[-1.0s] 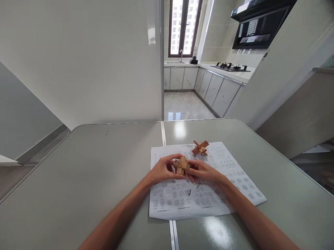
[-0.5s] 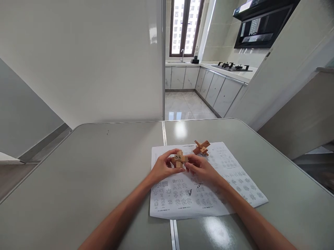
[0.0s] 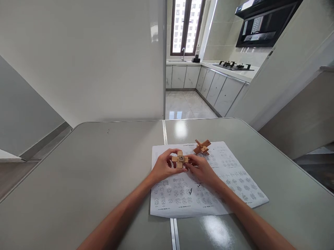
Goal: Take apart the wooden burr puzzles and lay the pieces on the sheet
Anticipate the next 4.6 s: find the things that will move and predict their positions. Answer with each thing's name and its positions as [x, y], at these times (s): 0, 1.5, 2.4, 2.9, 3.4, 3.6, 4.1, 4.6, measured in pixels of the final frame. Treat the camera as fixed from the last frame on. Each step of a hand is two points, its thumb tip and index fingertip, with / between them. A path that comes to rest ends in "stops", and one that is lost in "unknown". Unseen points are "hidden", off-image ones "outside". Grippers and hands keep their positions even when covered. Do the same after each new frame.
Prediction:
light notched wooden block: [182, 160] [186, 150] [188, 157] [220, 160] [226, 153] [226, 153] [222, 152] [225, 153]
light notched wooden block: [180, 160] [180, 154] [179, 155] [180, 152] [170, 147] [163, 149] [160, 149] [165, 155]
light notched wooden block: [177, 159] [171, 156] stops
left hand: [187, 172]/[182, 154] [183, 163]/[175, 149] [181, 158]/[182, 157] [179, 156]/[180, 156] [170, 150]/[169, 156] [164, 149]/[160, 158] [166, 151]/[159, 156] [172, 161]/[169, 149]
right hand: [184, 163]/[181, 160] [189, 155]/[188, 154] [191, 160]/[188, 163] [192, 157]/[192, 162] [188, 159]/[189, 161] [198, 152]/[197, 155] [224, 144]/[225, 144] [226, 152]/[225, 150]

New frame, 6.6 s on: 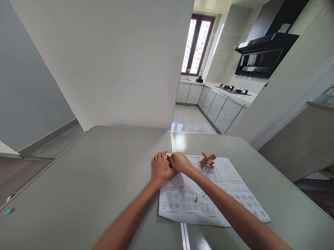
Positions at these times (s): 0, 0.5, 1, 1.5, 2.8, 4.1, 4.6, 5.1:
brown slotted wooden slat: [208, 160] [208, 160] [208, 160] [208, 159] [197, 193] [200, 190] [200, 192] [195, 183]
brown slotted wooden slat: [210, 162] [210, 162] [211, 161] [211, 160] [201, 192] [205, 192] [204, 192] [198, 186]
brown slotted wooden slat: [207, 160] [207, 160] [205, 157] [206, 158] [198, 194] [202, 190] [206, 189] [224, 200]
left hand: [170, 162]/[169, 153] [171, 165]/[172, 155] [174, 163]/[170, 152] [177, 165]/[176, 153] [210, 216]/[210, 177] [204, 194]/[214, 184] [205, 194]/[209, 193] [205, 182]/[203, 184]
right hand: [172, 159]/[172, 162] [172, 161]/[170, 162] [205, 159]/[205, 160] [211, 162]/[211, 173] [213, 188]/[207, 198] [210, 193]/[205, 183] [215, 194]/[213, 179] [220, 191]/[217, 195]

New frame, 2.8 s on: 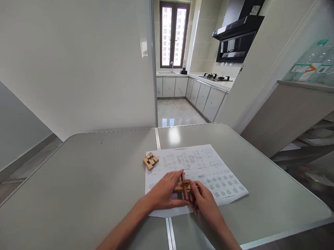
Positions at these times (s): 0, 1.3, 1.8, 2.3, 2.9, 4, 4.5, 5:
brown slotted wooden slat: [182, 187] [186, 183] [186, 185] [180, 178] [186, 186] [183, 183] [183, 184] [172, 173]
brown slotted wooden slat: [186, 185] [191, 184] [189, 185] [183, 180] [191, 186] [189, 192] [193, 197] [203, 192]
brown slotted wooden slat: [185, 187] [188, 182] [191, 181] [208, 188] [203, 191] [204, 193] [206, 194] [210, 187]
left hand: [189, 208]/[188, 171] [184, 188]/[191, 177] [184, 189]/[188, 186] [182, 177]/[182, 179] [188, 184]/[189, 183] [182, 180]/[185, 187] [183, 183]/[185, 189] [170, 169]/[173, 175]
right hand: [191, 181]/[188, 191] [188, 186]/[185, 177] [193, 186]/[192, 171] [196, 183]/[195, 186] [188, 189]/[187, 184] [190, 194]/[186, 186] [192, 194]/[192, 194] [202, 184]/[200, 189]

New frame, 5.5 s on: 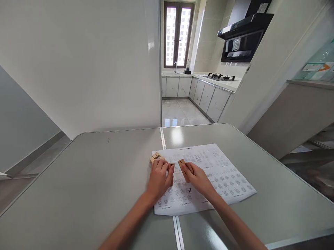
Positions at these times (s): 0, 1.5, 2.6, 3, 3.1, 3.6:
brown slotted wooden slat: [170, 173] [162, 174] stops
brown slotted wooden slat: [184, 171] [168, 177] stops
brown slotted wooden slat: [189, 169] [183, 178] [175, 177] stops
left hand: [173, 167]/[173, 171] [160, 162]/[160, 158] [142, 153]/[143, 152] [143, 153]/[144, 153] [143, 155]/[144, 154] [146, 155]/[147, 155]
right hand: [182, 164]/[189, 175] [175, 164]/[180, 172] [176, 167]/[172, 167] [179, 166]/[176, 166] [180, 165]/[178, 167] [180, 166]/[178, 170]

